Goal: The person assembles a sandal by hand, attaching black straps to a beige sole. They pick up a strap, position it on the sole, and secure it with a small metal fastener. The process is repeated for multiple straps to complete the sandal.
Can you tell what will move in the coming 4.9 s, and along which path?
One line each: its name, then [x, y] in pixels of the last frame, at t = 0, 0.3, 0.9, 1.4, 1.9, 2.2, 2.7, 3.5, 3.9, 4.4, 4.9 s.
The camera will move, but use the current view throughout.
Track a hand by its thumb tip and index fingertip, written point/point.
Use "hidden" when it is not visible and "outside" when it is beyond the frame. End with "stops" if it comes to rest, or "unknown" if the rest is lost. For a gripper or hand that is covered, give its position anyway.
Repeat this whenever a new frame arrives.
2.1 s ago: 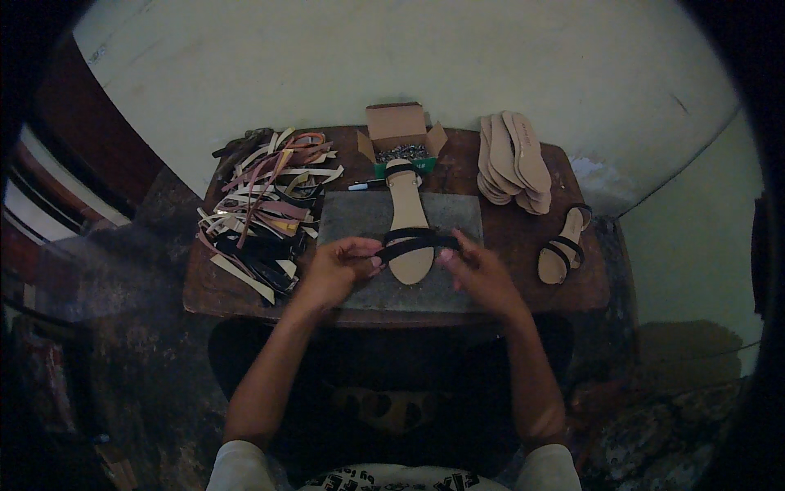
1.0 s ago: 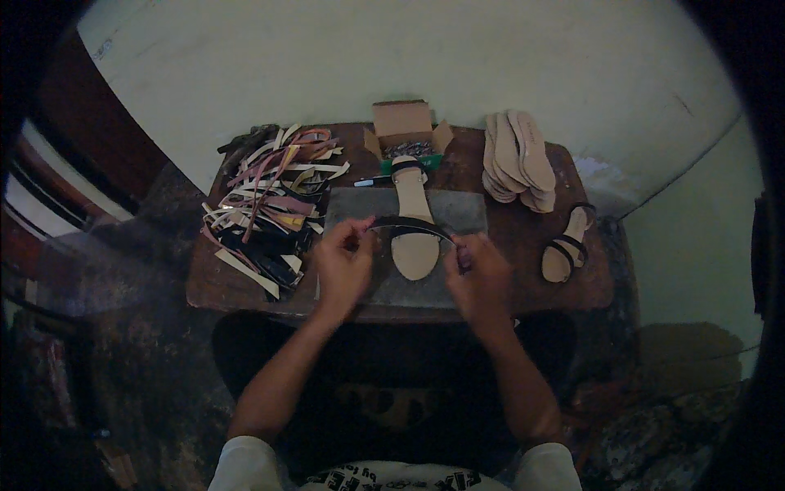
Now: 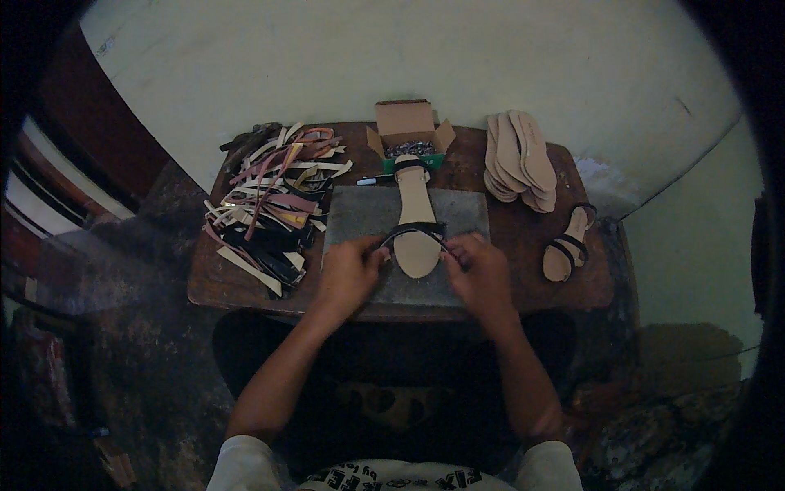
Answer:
beige sandal sole with black straps: [415, 214] [415, 214] [417, 210] [418, 199] [412, 194] [419, 191] [411, 191] [408, 191] [419, 192] stops
left hand: [387, 253]/[380, 240] [397, 256]/[387, 244] [401, 254]/[390, 244] [398, 249]/[389, 238] [396, 248]/[385, 234] [394, 245]/[384, 231] [394, 245]/[386, 228] [399, 249]/[390, 231] [397, 247]/[392, 230] [401, 246]/[392, 232] [401, 246]/[399, 234]
right hand: [446, 256]/[452, 246] [449, 257]/[452, 241] [440, 256]/[444, 236] [434, 248]/[443, 237] [428, 252]/[439, 238] [424, 253]/[432, 236] [429, 242]/[430, 233] [433, 243]/[439, 229] [435, 245]/[434, 235] stops

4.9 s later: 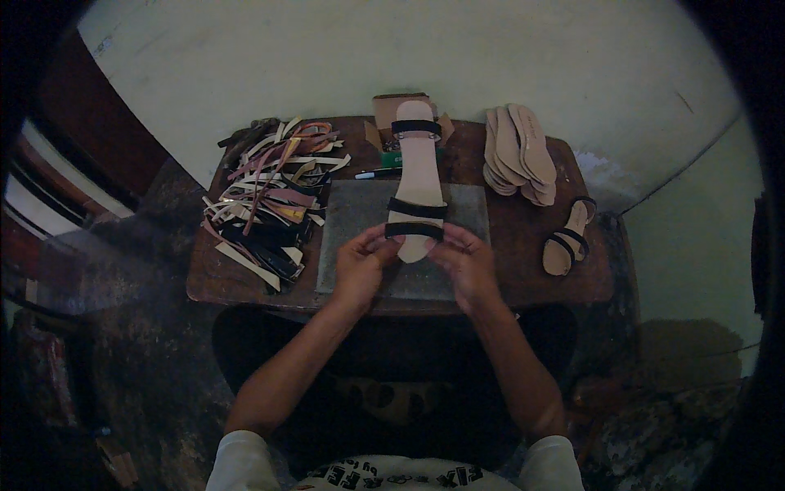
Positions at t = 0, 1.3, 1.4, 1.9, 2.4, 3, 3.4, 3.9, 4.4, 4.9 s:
beige sandal sole with black straps: [420, 183] [429, 182] [430, 183] [421, 206] [408, 208] [402, 215] [409, 216] [438, 248] [448, 266] [445, 266]
black strap with beige underside: [415, 230] [420, 227] [417, 225] [384, 189] [361, 150] [358, 158] [366, 154] [405, 168] [418, 186] [417, 187]
left hand: [400, 239]/[398, 227] [404, 243]/[396, 228] [400, 241]/[393, 228] [382, 237]/[378, 233] [354, 212]/[357, 210] [354, 219]/[354, 217] [363, 218]/[365, 218] [393, 234]/[399, 231] [404, 248]/[410, 241] [405, 249]/[409, 241]
right hand: [431, 242]/[437, 226] [436, 241]/[447, 228] [432, 243]/[443, 230] [431, 257]/[449, 227] [422, 136]/[417, 129] [405, 156]/[405, 150] [409, 141]/[407, 133] [421, 230]/[422, 218] [423, 241]/[423, 235] [422, 240]/[421, 234]

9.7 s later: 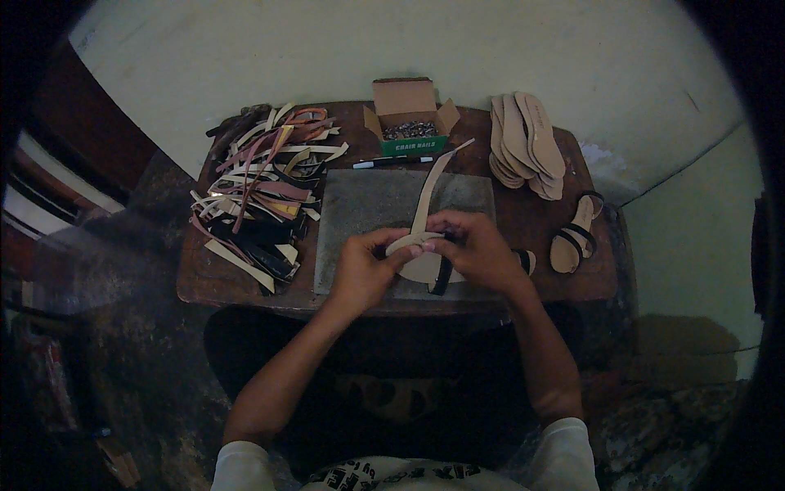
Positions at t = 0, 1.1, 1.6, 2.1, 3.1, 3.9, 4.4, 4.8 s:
beige sandal sole with black straps: [450, 268] [448, 268] [449, 270] [446, 271] [439, 258] [429, 245] [432, 246] [423, 234]
black strap with beige underside: [429, 185] [441, 220] [430, 181] [428, 180] [414, 170] [386, 158] [386, 161] [361, 157]
left hand: [416, 250]/[411, 237] [416, 246]/[407, 237] [421, 246]/[411, 239] [417, 250]/[415, 240] [408, 237]/[402, 227] [389, 226]/[384, 224] [395, 229]/[388, 226] [382, 220]/[376, 217]
right hand: [429, 246]/[425, 231] [435, 246]/[437, 237] [429, 245]/[431, 238] [427, 246]/[429, 237] [418, 236]/[415, 218] [412, 138]/[413, 134] [415, 120]/[419, 114] [411, 164]/[421, 162]

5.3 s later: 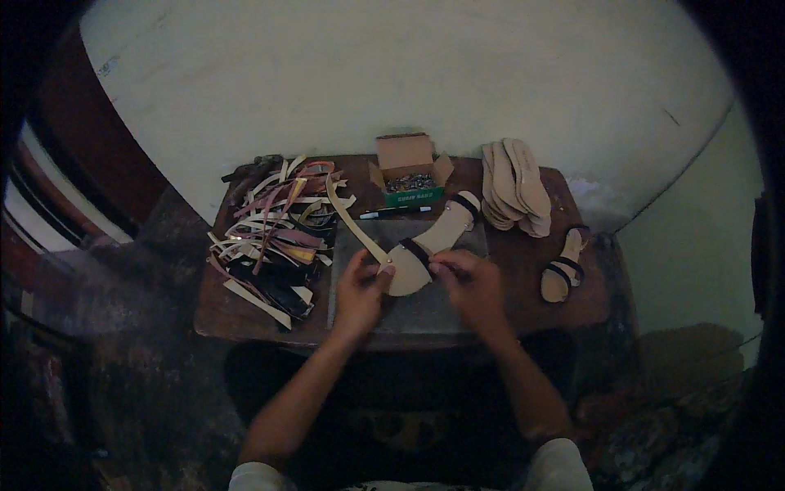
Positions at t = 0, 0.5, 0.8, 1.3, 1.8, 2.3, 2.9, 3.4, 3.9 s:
beige sandal sole with black straps: [430, 243] [422, 237] [409, 219] [428, 219] [403, 225] [391, 227] [359, 248] [363, 264] [360, 265]
black strap with beige underside: [347, 218] [343, 228] [329, 246] [349, 247] [426, 255] [428, 270] [424, 272] [412, 270] [408, 280]
left hand: [393, 269]/[373, 250] [382, 267]/[375, 252] [379, 264]/[367, 249] [389, 269]/[387, 252] [409, 279]/[406, 275] [411, 281]/[396, 277] [410, 285]/[421, 260] [401, 282]/[416, 254] [386, 281]/[411, 261]
right hand: [436, 267]/[435, 257] [429, 266]/[424, 260] [439, 261]/[433, 256] [442, 251]/[438, 255] [431, 266]/[431, 262] [425, 278]/[424, 252] [424, 286]/[421, 260] [425, 272]/[427, 250] [422, 278]/[423, 256]

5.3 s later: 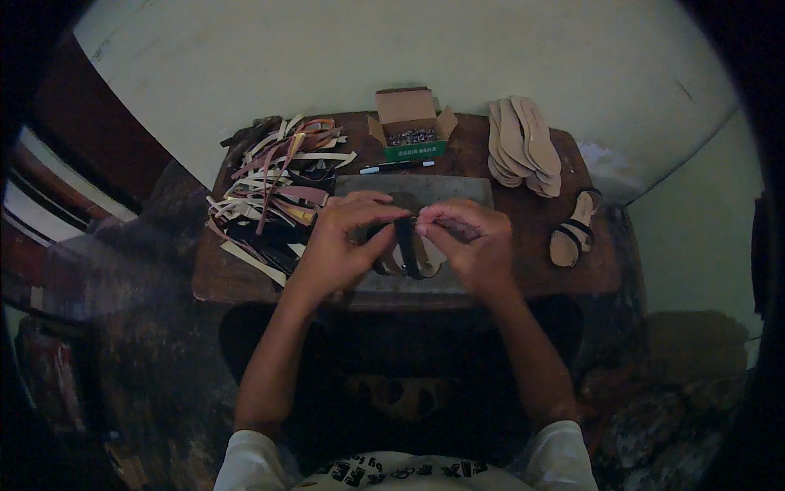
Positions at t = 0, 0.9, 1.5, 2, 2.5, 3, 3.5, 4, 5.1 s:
beige sandal sole with black straps: [383, 254] [394, 286] [398, 271] [406, 278] [401, 291] [381, 279] [384, 272] [385, 280] [381, 288]
black strap with beige underside: [407, 245] [432, 247] [410, 251] [418, 254] [422, 250] [417, 252] [415, 243] [423, 244] [424, 240]
left hand: [392, 233]/[402, 215] [398, 237]/[405, 232] [399, 242]/[404, 222] [401, 244]/[407, 229] [400, 249]/[406, 234] [396, 242]/[399, 233] [399, 235]/[404, 223] [397, 238]/[400, 231] [396, 235]/[395, 232]
right hand: [423, 228]/[426, 213] [427, 226]/[426, 211] [429, 227]/[429, 207] [427, 230]/[428, 213] [428, 229]/[424, 214] [429, 231]/[427, 216] [431, 240]/[429, 230] [428, 241]/[423, 228] [425, 237]/[417, 227]

